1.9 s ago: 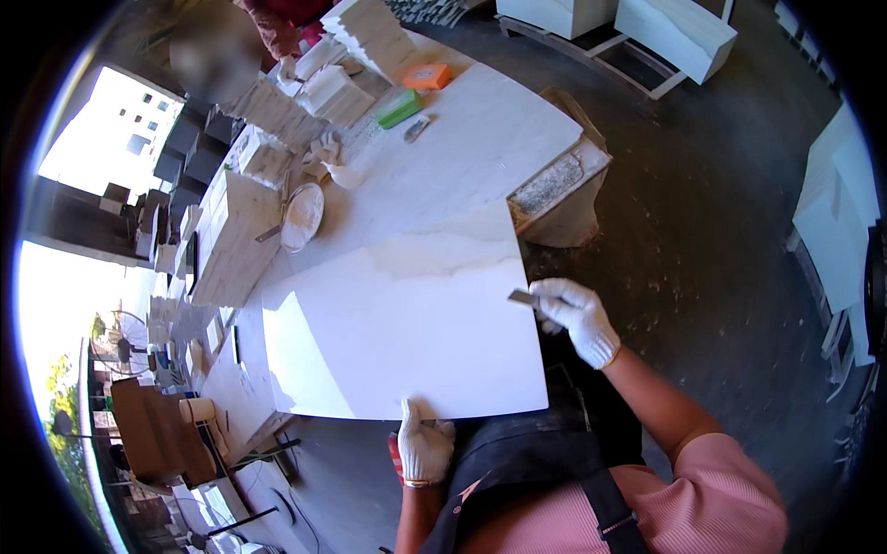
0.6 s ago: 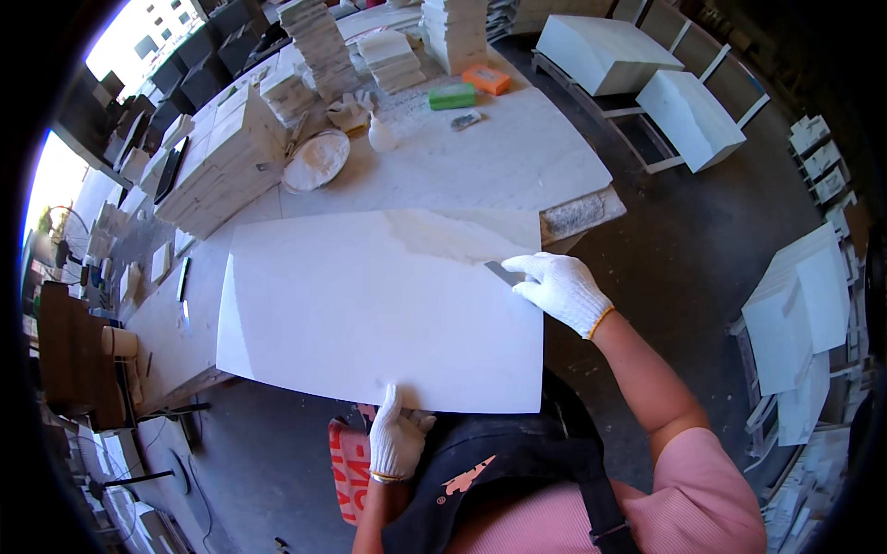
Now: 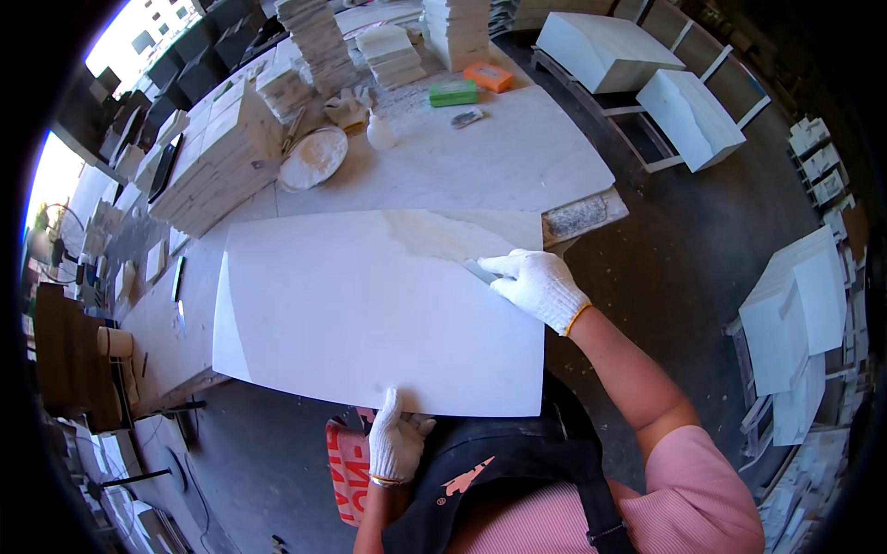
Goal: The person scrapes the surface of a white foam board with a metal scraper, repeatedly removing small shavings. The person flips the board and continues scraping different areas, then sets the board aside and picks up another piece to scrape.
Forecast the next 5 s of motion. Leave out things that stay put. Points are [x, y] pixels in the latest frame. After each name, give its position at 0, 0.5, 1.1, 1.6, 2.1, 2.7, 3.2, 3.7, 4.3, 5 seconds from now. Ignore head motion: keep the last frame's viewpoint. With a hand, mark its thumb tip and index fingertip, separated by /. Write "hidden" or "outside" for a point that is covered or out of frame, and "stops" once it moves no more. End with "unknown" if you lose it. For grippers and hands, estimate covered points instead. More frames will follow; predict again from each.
large white marble tile: [380, 309] [378, 310] [383, 300] [391, 269] [398, 265] [408, 264] [375, 268] [375, 268] [362, 271] [375, 274]
flat metal scraper blade: [482, 273] [470, 281] [538, 258] [567, 274] [439, 347] [492, 380] [619, 278] [589, 299] [557, 291] [547, 304]
left hand: [391, 391]/[405, 389] [389, 391]/[402, 391] [399, 384]/[414, 386] [450, 349]/[473, 351] [455, 356]/[473, 361] [299, 356]/[338, 369] [427, 369]/[411, 338] [412, 370]/[395, 331] [262, 422]/[251, 421] [265, 392]/[271, 383]
right hand: [497, 279]/[485, 266] [492, 283]/[477, 270] [553, 278]/[541, 251] [574, 289]/[569, 290] [467, 382]/[454, 331] [511, 398]/[500, 375] [615, 295]/[605, 288] [593, 313]/[586, 308] [563, 296]/[554, 289] [544, 311]/[539, 309]

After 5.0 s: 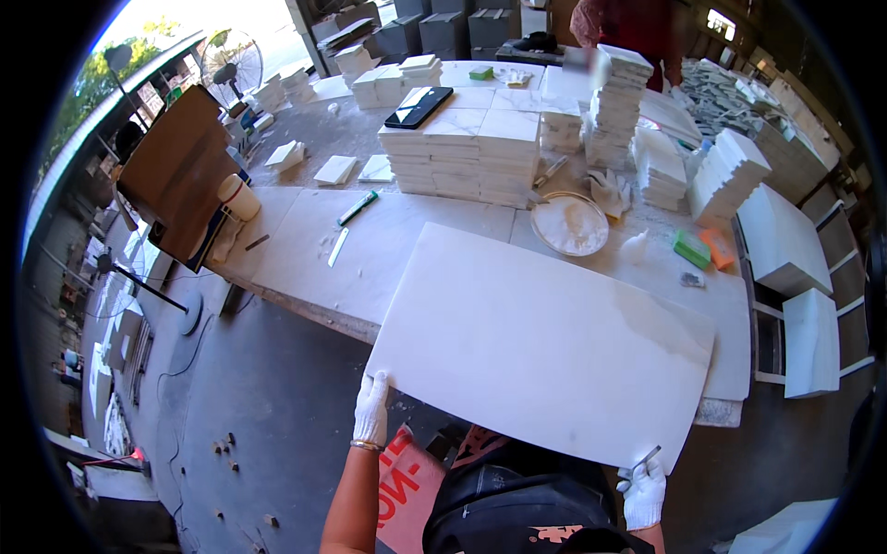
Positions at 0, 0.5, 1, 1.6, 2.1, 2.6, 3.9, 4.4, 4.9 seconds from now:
large white marble tile: [543, 346] [541, 367] [543, 374] [539, 371] [550, 381] [552, 377] [585, 356] [572, 285] [499, 293]
flat metal scraper blade: [646, 458] [635, 477] [635, 477] [635, 478] [630, 476] [619, 475] [683, 438] [772, 335] [651, 236]
left hand: [382, 371]/[388, 364] [382, 382]/[374, 405] [516, 305]/[510, 262] [394, 254]/[372, 230] [492, 258]/[491, 232] [563, 293]/[566, 252] [455, 262]/[427, 277] [406, 351]/[420, 361] [386, 371]/[404, 364]
right hand: [641, 462]/[638, 458] [629, 478]/[627, 473] [629, 479]/[629, 474] [629, 481]/[628, 474] [623, 481]/[622, 475] [616, 478]/[616, 473] [675, 447]/[676, 440] [767, 343]/[774, 331] [670, 256]/[670, 232]

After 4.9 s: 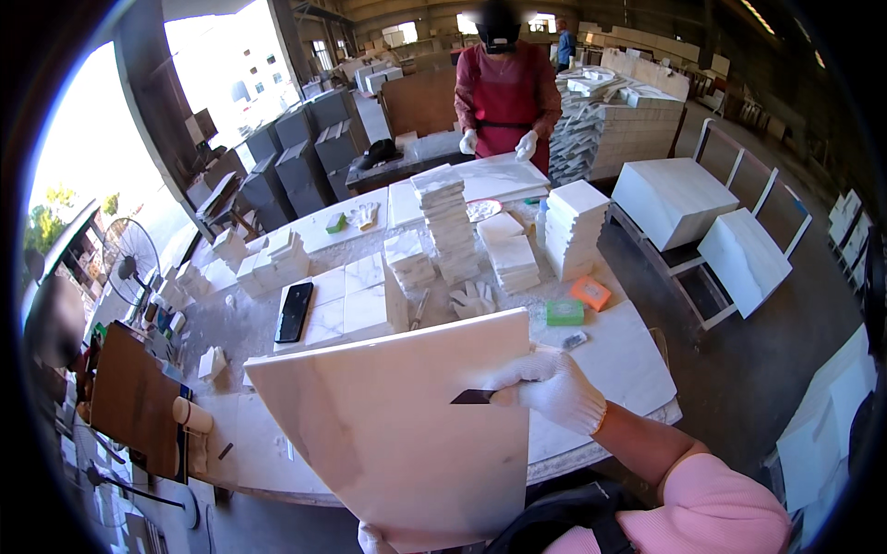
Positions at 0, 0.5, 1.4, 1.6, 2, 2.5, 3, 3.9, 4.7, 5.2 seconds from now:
large white marble tile: [419, 432] [403, 456] [390, 424] [388, 425] [397, 422] [396, 418] [395, 418] [386, 426] stops
flat metal scraper blade: [475, 397] [429, 420] [406, 436] [406, 436] [470, 342] [473, 373] [470, 376] [448, 350] [442, 355] [439, 353]
left hand: [367, 523]/[378, 511] [362, 520]/[369, 505] [341, 455]/[295, 443] [366, 413]/[317, 386] [370, 393]/[348, 389] [368, 393]/[347, 392] [366, 393]/[346, 393] [377, 396]/[352, 387] [376, 396]/[350, 388] unknown
right hand: [499, 401]/[489, 387] [456, 417]/[443, 407] [435, 431]/[423, 419] [436, 423]/[422, 417] [492, 347]/[484, 339] [484, 375]/[481, 370] [478, 376]/[476, 376] [475, 341]/[458, 334] [471, 348]/[453, 338] [468, 348]/[450, 336]

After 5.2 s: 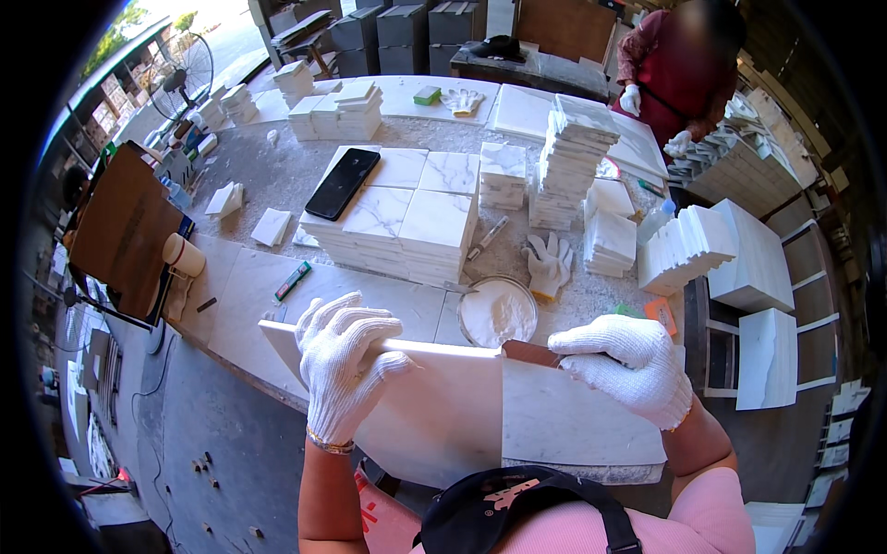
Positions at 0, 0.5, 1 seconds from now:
flat metal scraper blade: [532, 355] [533, 353] [544, 323]
right hand: [569, 366]/[559, 343] [573, 365]/[559, 340] [579, 339]/[570, 317]

